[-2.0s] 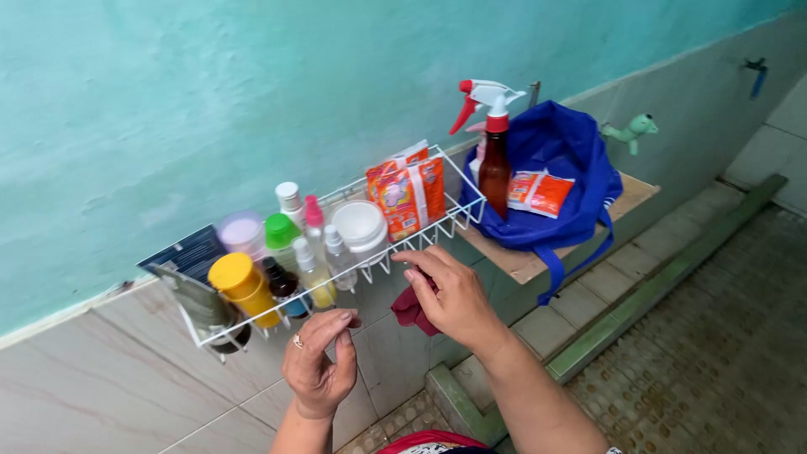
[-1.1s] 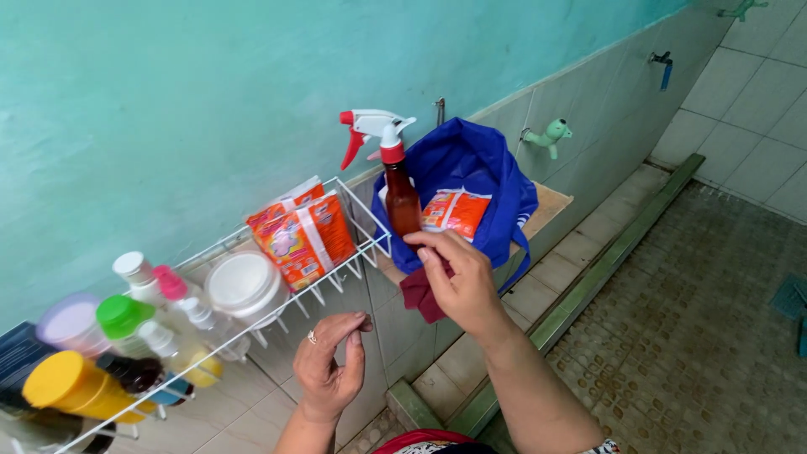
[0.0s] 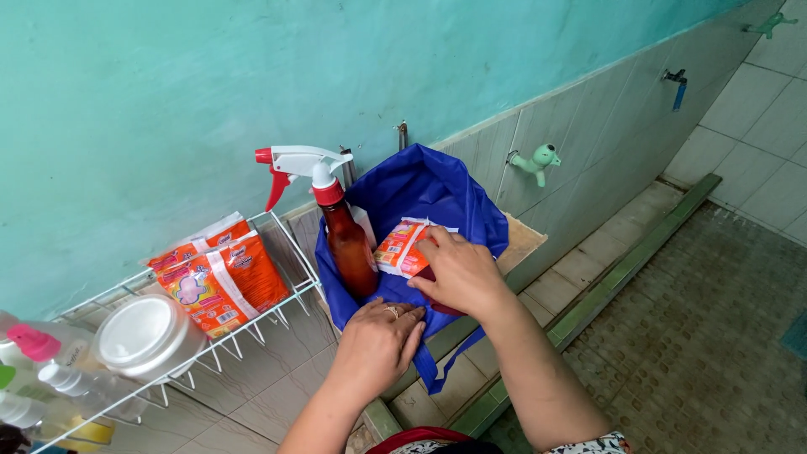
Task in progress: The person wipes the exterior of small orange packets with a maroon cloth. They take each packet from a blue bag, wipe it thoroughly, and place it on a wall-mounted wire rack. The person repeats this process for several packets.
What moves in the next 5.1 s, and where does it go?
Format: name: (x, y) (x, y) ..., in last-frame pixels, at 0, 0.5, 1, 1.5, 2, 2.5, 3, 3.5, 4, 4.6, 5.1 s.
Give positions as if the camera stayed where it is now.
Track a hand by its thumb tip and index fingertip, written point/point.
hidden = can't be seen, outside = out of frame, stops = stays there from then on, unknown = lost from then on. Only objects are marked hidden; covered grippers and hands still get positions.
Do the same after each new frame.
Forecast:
maroon cloth: (434, 288) (436, 302) (443, 297) (446, 297) (434, 327) (411, 371) outside outside outside outside outside
orange Charm packet: (409, 246) (409, 243) (409, 231) (410, 228) (381, 258) (342, 311) (293, 356) (260, 387) (268, 415) (231, 425) (207, 450)
left hand: (421, 325)/(420, 313) (415, 325)/(413, 318) (413, 323)/(412, 312) (400, 326)/(403, 307) (360, 334)/(341, 276) (303, 342)/(316, 297) (267, 397)/(276, 333) (240, 441)/(239, 377) outside/(240, 399) outside/(202, 411) outside/(183, 424)
right hand: (418, 280)/(428, 242) (424, 263)/(426, 248) (433, 247)/(443, 240) (442, 252)/(445, 246) (426, 291)/(423, 273) (394, 336)/(384, 317) (333, 403)/(318, 390) (280, 443)/(259, 415) (283, 412)/(266, 401) outside outside

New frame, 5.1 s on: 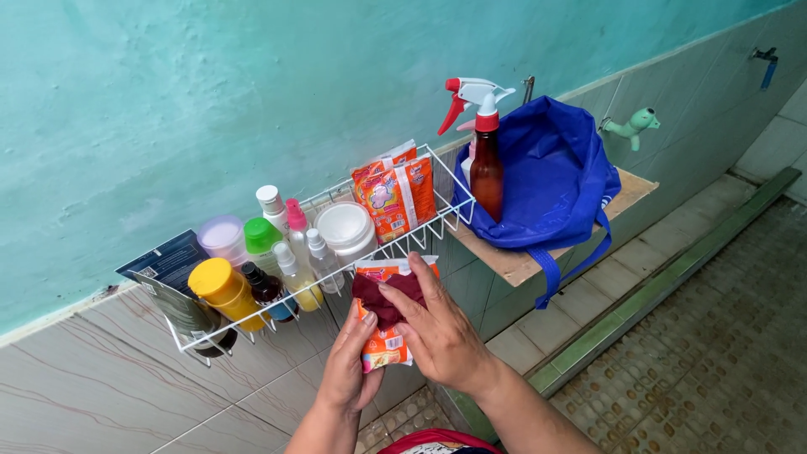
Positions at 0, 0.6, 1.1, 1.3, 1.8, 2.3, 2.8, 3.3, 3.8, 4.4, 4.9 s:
maroon cloth: (385, 296) (365, 336) (422, 264) (421, 276) (427, 309) (434, 284) (428, 273) (428, 312) (409, 302) (463, 243) (412, 286)
orange Charm packet: (392, 314) (388, 292) (414, 312) (402, 296) (395, 280) (428, 337) (429, 319) (383, 282) (396, 278) (395, 289) (426, 334)
left hand: (371, 321)/(379, 288) (351, 309)/(379, 287) (401, 306)/(398, 272) (380, 295)/(392, 279) (372, 302)/(389, 278) (399, 315)/(419, 289) (408, 309)/(428, 300) (352, 294)/(378, 266) (373, 298)/(397, 275) (357, 300)/(380, 285) (405, 315)/(417, 306)
right hand: (403, 326)/(385, 288) (387, 357)/(370, 314) (446, 284)/(426, 245) (454, 291)/(428, 265) (422, 351)/(400, 318) (433, 314)/(403, 291) (444, 271)/(420, 253) (444, 308)/(424, 292) (417, 319)/(394, 285) (478, 243)/(464, 215) (430, 301)/(406, 271)

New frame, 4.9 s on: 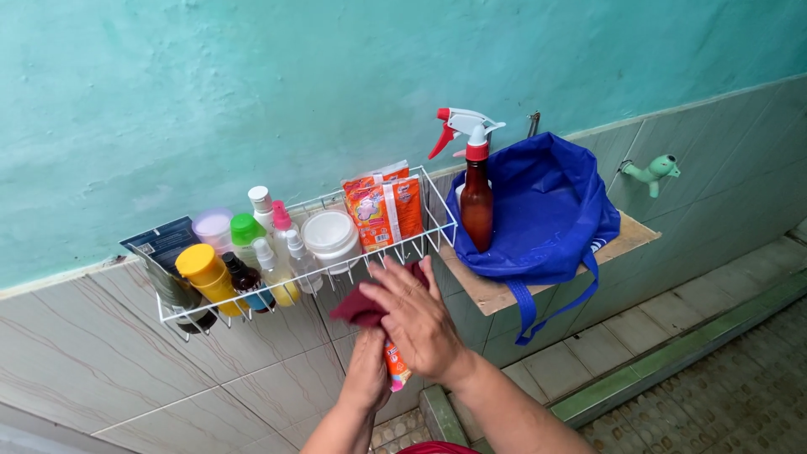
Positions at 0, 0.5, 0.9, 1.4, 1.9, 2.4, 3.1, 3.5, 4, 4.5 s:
maroon cloth: (368, 303) (402, 274) (349, 348) (373, 290) (400, 287) (367, 296) (351, 341) (367, 314) (443, 271) (368, 299)
orange Charm packet: (396, 354) (373, 308) (359, 286) (354, 300) (360, 299) (374, 320) (393, 293) (389, 306) (383, 322) (374, 342)
left hand: (378, 332)/(393, 325) (335, 310)/(366, 297) (315, 309)/(347, 285) (330, 302)/(352, 282) (338, 304)/(353, 292) (356, 323)/(369, 306) (372, 315)/(383, 302) (407, 346)/(421, 332) (355, 320)/(370, 318) (356, 326)/(375, 310)
right hand: (384, 319)/(364, 287) (425, 280)/(408, 259) (359, 375)/(333, 359) (398, 302)/(385, 279) (429, 300)/(415, 279) (385, 319)/(370, 280) (378, 348)/(351, 330) (387, 316)/(362, 287) (464, 264)/(449, 244) (388, 317)/(373, 278)

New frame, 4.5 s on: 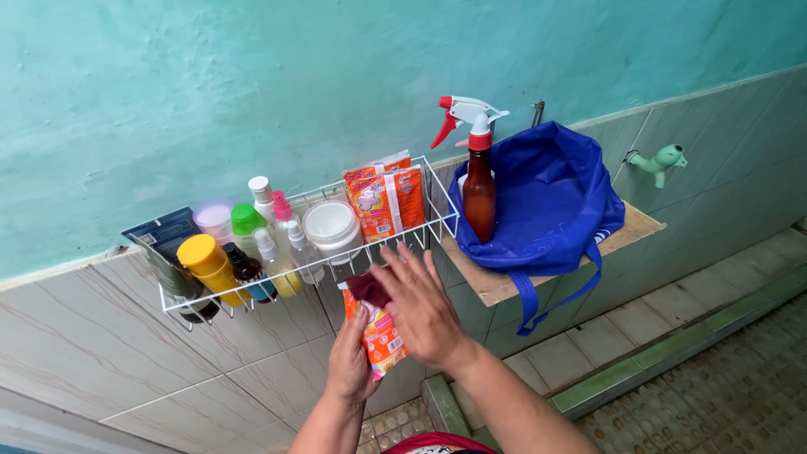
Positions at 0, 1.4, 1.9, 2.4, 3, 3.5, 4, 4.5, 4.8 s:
maroon cloth: (371, 288) (380, 283) (413, 291) (446, 299) (359, 307) (364, 262) (393, 296) (352, 286) (339, 313)
orange Charm packet: (377, 330) (356, 309) (376, 311) (397, 292) (377, 286) (374, 319) (354, 310) (396, 295) (364, 340)
left hand: (359, 314)/(377, 299) (326, 310)/(347, 293) (337, 314)/(357, 310) (357, 305)/(350, 271) (340, 327)/(360, 295) (350, 327)/(377, 299) (357, 325)/(358, 307) (371, 370)/(376, 348) (376, 353)/(375, 355)
right hand: (390, 305)/(376, 267) (402, 300)/(392, 268) (415, 301)/(397, 280) (422, 300)/(424, 279) (362, 366)/(343, 317) (385, 285)/(371, 252) (404, 277)/(403, 290) (322, 336)/(292, 313) (348, 304)/(315, 271)

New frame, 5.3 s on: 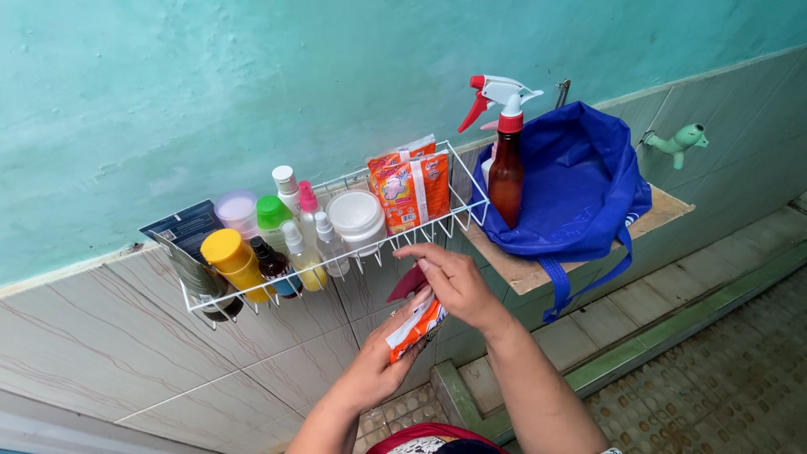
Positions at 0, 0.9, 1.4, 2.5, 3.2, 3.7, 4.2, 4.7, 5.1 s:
maroon cloth: (406, 285) (378, 323) (428, 243) (440, 312) (482, 272) (399, 336) (427, 270) (470, 269) (409, 336)
orange Charm packet: (415, 327) (381, 285) (394, 296) (396, 293) (398, 292) (394, 289) (409, 308) (426, 308) (452, 289)
left hand: (420, 348)/(430, 299) (382, 318)/(389, 298) (385, 306)/(392, 285) (385, 296)/(401, 272) (384, 299)/(391, 281) (388, 317)/(401, 305) (404, 315)/(419, 297) (422, 315)/(428, 298) (431, 338)/(435, 320)
right hand: (426, 267)/(399, 256) (385, 333)/(360, 306) (447, 251)/(431, 222) (442, 320)/(428, 281) (486, 263)/(478, 240) (404, 361)/(383, 321) (441, 288)/(434, 246) (484, 274)/(471, 254) (426, 344)/(404, 329)

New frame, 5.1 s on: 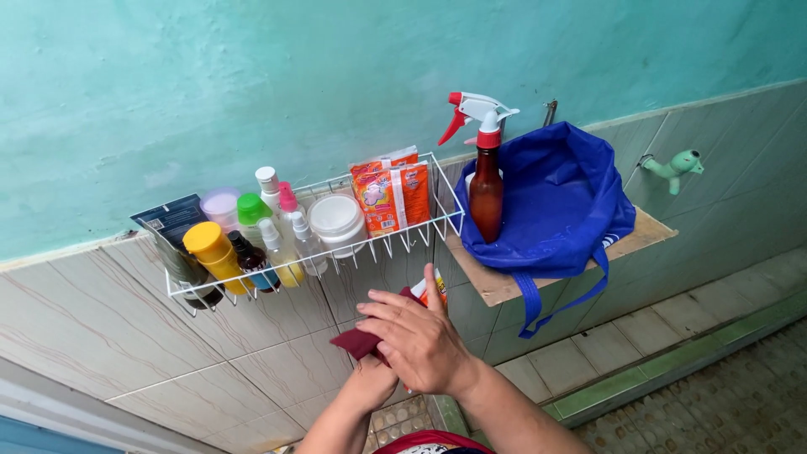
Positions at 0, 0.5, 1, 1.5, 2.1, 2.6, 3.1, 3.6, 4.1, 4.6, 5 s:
maroon cloth: (364, 337) (399, 294) (414, 294) (373, 318) (419, 262) (382, 315) (355, 330) (361, 338) (368, 332) (368, 284) (367, 284)
orange Charm packet: (426, 296) (402, 349) (376, 317) (386, 333) (399, 332) (377, 319) (355, 301) (356, 306) (369, 299) (377, 327) (374, 321)
left hand: (401, 343)/(408, 326) (402, 346)/(415, 339) (364, 318)/(379, 302) (371, 325)/(390, 299) (362, 322)/(397, 316) (348, 315)/(385, 298) (317, 318)/(333, 271) (311, 313)/(349, 295) (316, 301)/(359, 290) (344, 303)/(382, 288) (336, 302)/(367, 284)
right hand: (380, 345)/(361, 330) (408, 286)/(395, 282) (433, 289)/(419, 273) (381, 341)/(373, 292) (430, 270)/(415, 249) (390, 324)/(387, 312) (355, 377)/(339, 343) (376, 370)/(350, 347) (375, 366)/(353, 337) (389, 307)/(370, 275) (379, 315)/(366, 276)

